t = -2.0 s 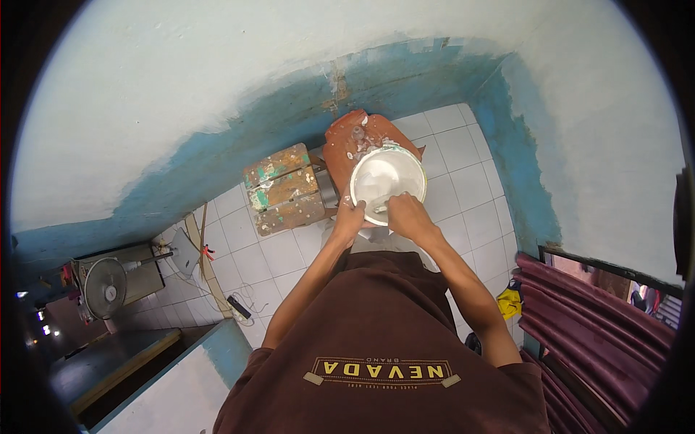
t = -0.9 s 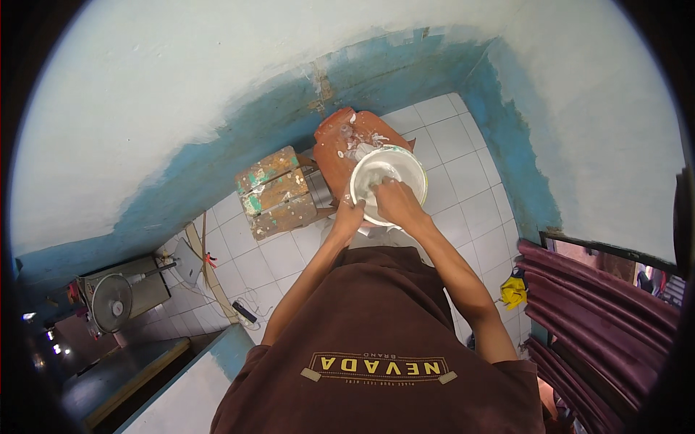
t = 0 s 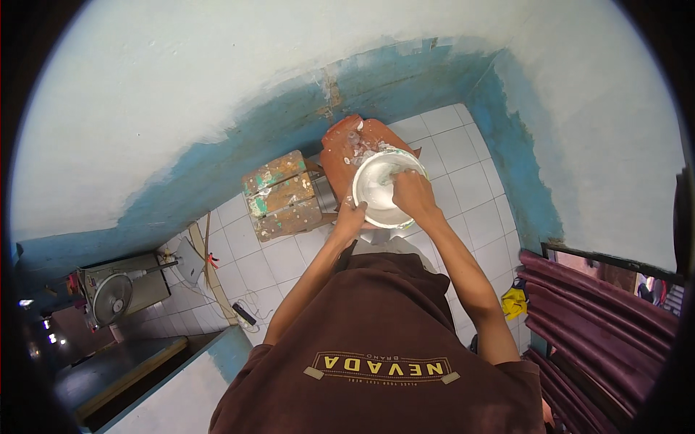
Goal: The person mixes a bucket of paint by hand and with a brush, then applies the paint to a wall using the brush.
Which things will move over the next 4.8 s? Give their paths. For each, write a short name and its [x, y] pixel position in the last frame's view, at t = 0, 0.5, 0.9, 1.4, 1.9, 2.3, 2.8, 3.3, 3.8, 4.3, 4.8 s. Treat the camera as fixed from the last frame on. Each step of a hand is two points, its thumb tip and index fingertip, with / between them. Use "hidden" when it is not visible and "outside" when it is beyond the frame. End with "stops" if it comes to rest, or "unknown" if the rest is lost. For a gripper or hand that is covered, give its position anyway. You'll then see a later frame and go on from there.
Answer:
paint bucket with white interior: [391, 188] [393, 188] [388, 185] [392, 189] [400, 199] [424, 192] [460, 188] [483, 163] [519, 129] [535, 110] [541, 111]
paint-covered brush: [390, 178] [380, 191] [392, 195] [395, 180] [395, 192] [420, 204] [457, 200] [489, 160] [517, 121] [524, 107] [548, 105]
left hand: [366, 204]/[357, 178] [369, 204]/[360, 179] [366, 202]/[355, 175] [367, 205]/[361, 177] [375, 210]/[371, 184] [398, 203]/[397, 173] [434, 189]/[436, 162] [461, 162]/[462, 142] [500, 125]/[500, 108] [520, 107]/[517, 90] [528, 114]/[521, 95]
right hand: [400, 188]/[398, 184] [387, 201]/[384, 197] [403, 201]/[404, 198] [403, 191]/[404, 190] [400, 206]/[395, 197] [426, 214]/[424, 211] [461, 213]/[459, 206] [494, 174]/[493, 170] [525, 132]/[522, 125] [532, 117]/[529, 111] [558, 118]/[555, 114]

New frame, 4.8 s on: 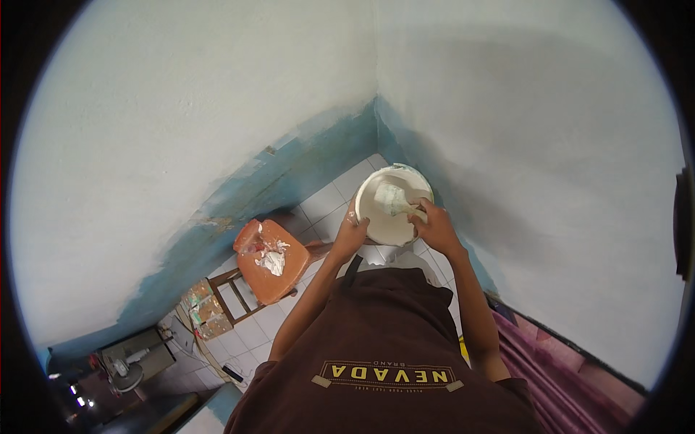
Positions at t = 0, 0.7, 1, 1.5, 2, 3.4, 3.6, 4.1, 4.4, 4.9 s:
paint bucket with white interior: [394, 205] [401, 206] [393, 209] [348, 216] [342, 220] [340, 235] stops
paint-covered brush: [395, 201] [415, 207] [411, 213] [368, 210] [325, 209] [311, 219] [312, 222] [307, 226] [307, 228] [318, 222]
left hand: [368, 223]/[362, 193] [380, 226]/[367, 197] [368, 228]/[356, 203] [324, 170]/[336, 167] [334, 191]/[346, 189] [333, 213]/[342, 213] [333, 215]/[342, 215] [335, 221]/[344, 221] stops
right hand: [410, 218]/[411, 207] [437, 205]/[441, 185] [427, 203]/[423, 199] [376, 187]/[372, 187] [348, 204]/[349, 193] [323, 232]/[336, 219] [323, 232]/[334, 219] [317, 238]/[326, 224] [317, 241]/[325, 227] [335, 234]/[338, 214]

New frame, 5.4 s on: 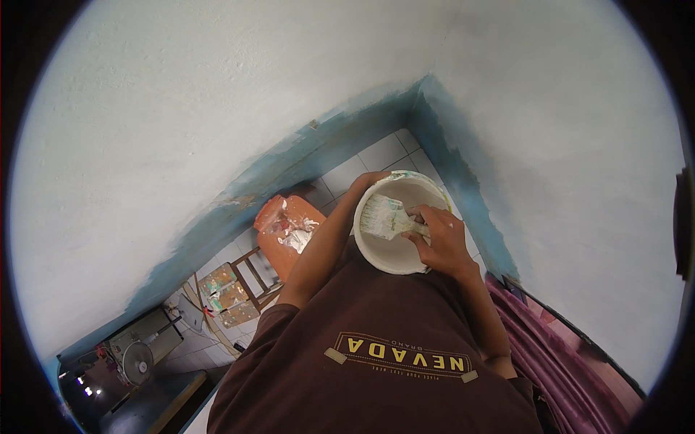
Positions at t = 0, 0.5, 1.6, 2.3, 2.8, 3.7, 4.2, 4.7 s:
paint-covered brush: [393, 219] [393, 218] [390, 223] [401, 222] [386, 225] [392, 225] [386, 229] [384, 245]
left hand: [400, 204]/[402, 203] [402, 202]/[404, 202] [405, 200]/[407, 200] [420, 193]/[419, 198] [419, 192]/[416, 200] [425, 178]/[422, 186] [418, 182]/[415, 190] [415, 191]/[412, 201]
right hand: [409, 235]/[413, 214] [407, 233]/[412, 211] [408, 235]/[415, 213] [424, 233]/[428, 216] [400, 236]/[406, 219] [427, 224]/[414, 208] [418, 229]/[407, 214] [400, 234]/[390, 227]

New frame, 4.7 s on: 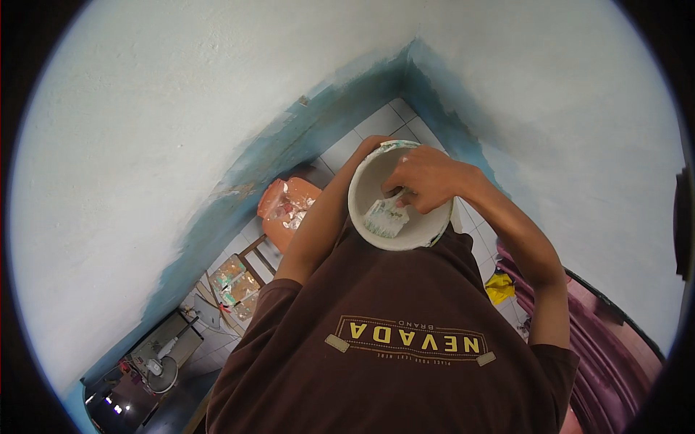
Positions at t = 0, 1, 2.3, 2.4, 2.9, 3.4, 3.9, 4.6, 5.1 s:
paint bucket with white interior: [400, 195] [404, 196] [409, 199] [408, 200] [411, 197] [427, 192] [430, 166] [424, 94] [423, 97]
paint-covered brush: [390, 214] [394, 209] [411, 192] [421, 198] [434, 193] [457, 199] [511, 177] [624, 154] [590, 171]
left hand: [417, 155]/[415, 167] [416, 158]/[414, 170] [421, 152]/[420, 165] [425, 156]/[422, 170] [425, 129]/[434, 160] [397, 176]/[401, 174] [397, 166]/[406, 159] [398, 85]/[407, 88] [395, 84]/[409, 90]
right hand: [406, 201]/[394, 194] [415, 203]/[403, 195] [447, 194]/[438, 178] [454, 204]/[447, 187] [460, 214]/[456, 191] [475, 223]/[476, 201] [504, 204]/[512, 194] [624, 176]/[613, 170] [578, 179]/[567, 173]

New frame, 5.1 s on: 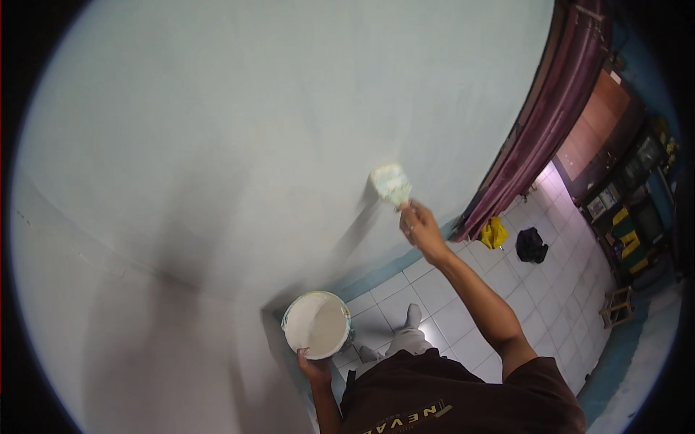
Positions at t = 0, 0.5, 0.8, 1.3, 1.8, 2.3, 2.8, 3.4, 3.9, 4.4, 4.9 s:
paint-covered brush: [394, 188] [408, 109] [398, 126] [404, 139] [387, 196] [411, 80] [391, 230] [371, 120] [328, 236] [243, 156] [256, 185]
left hand: [302, 348]/[308, 335] [295, 346]/[300, 331] [300, 347]/[306, 333] [298, 346]/[303, 332] [300, 347]/[308, 333] [300, 342]/[306, 330] [302, 345]/[311, 334] [303, 342]/[310, 331] [302, 350]/[305, 337] [307, 359]/[305, 350] [306, 356]/[306, 348]
right hand: [403, 205]/[397, 214] [436, 126]/[423, 144] [416, 152]/[408, 173] [419, 149]/[416, 167] [393, 209]/[391, 228] [430, 98]/[422, 124] [397, 226]/[395, 240] [390, 148]/[385, 176] [324, 248]/[324, 258] [240, 191]/[238, 198] [244, 193]/[245, 199]

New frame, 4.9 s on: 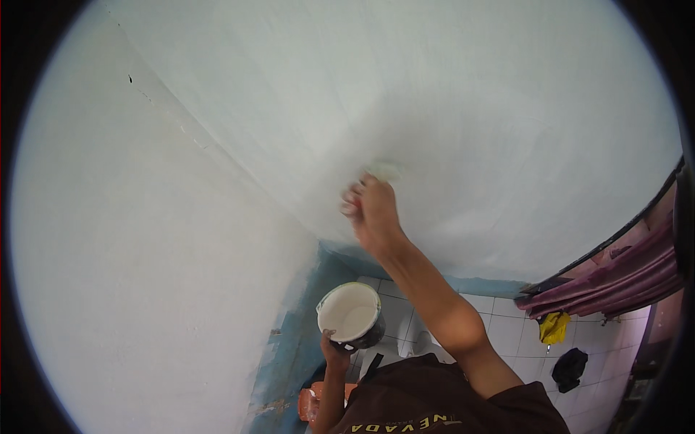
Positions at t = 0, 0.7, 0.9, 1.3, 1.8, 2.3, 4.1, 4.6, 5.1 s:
paint bucket with white interior: [351, 316] [351, 317] [350, 314] [352, 313] [354, 314] [354, 314] [365, 320] [359, 319] [364, 315]
paint-covered brush: [380, 174] [391, 205] [355, 110] [322, 99] [343, 125] [347, 141] [615, 128] [641, 74] [503, 261]
left hand: [330, 330]/[338, 321] [333, 330]/[339, 321] [332, 329]/[338, 318] [330, 329]/[339, 318] [332, 327]/[340, 318] [333, 329]/[341, 318] [330, 322]/[347, 314] stops
right hand: [364, 174]/[361, 182] [377, 210]/[378, 219] [328, 115]/[328, 124] [304, 127]/[301, 144] [310, 129]/[323, 132] [341, 172]/[340, 185] [629, 186]/[608, 212] unknown

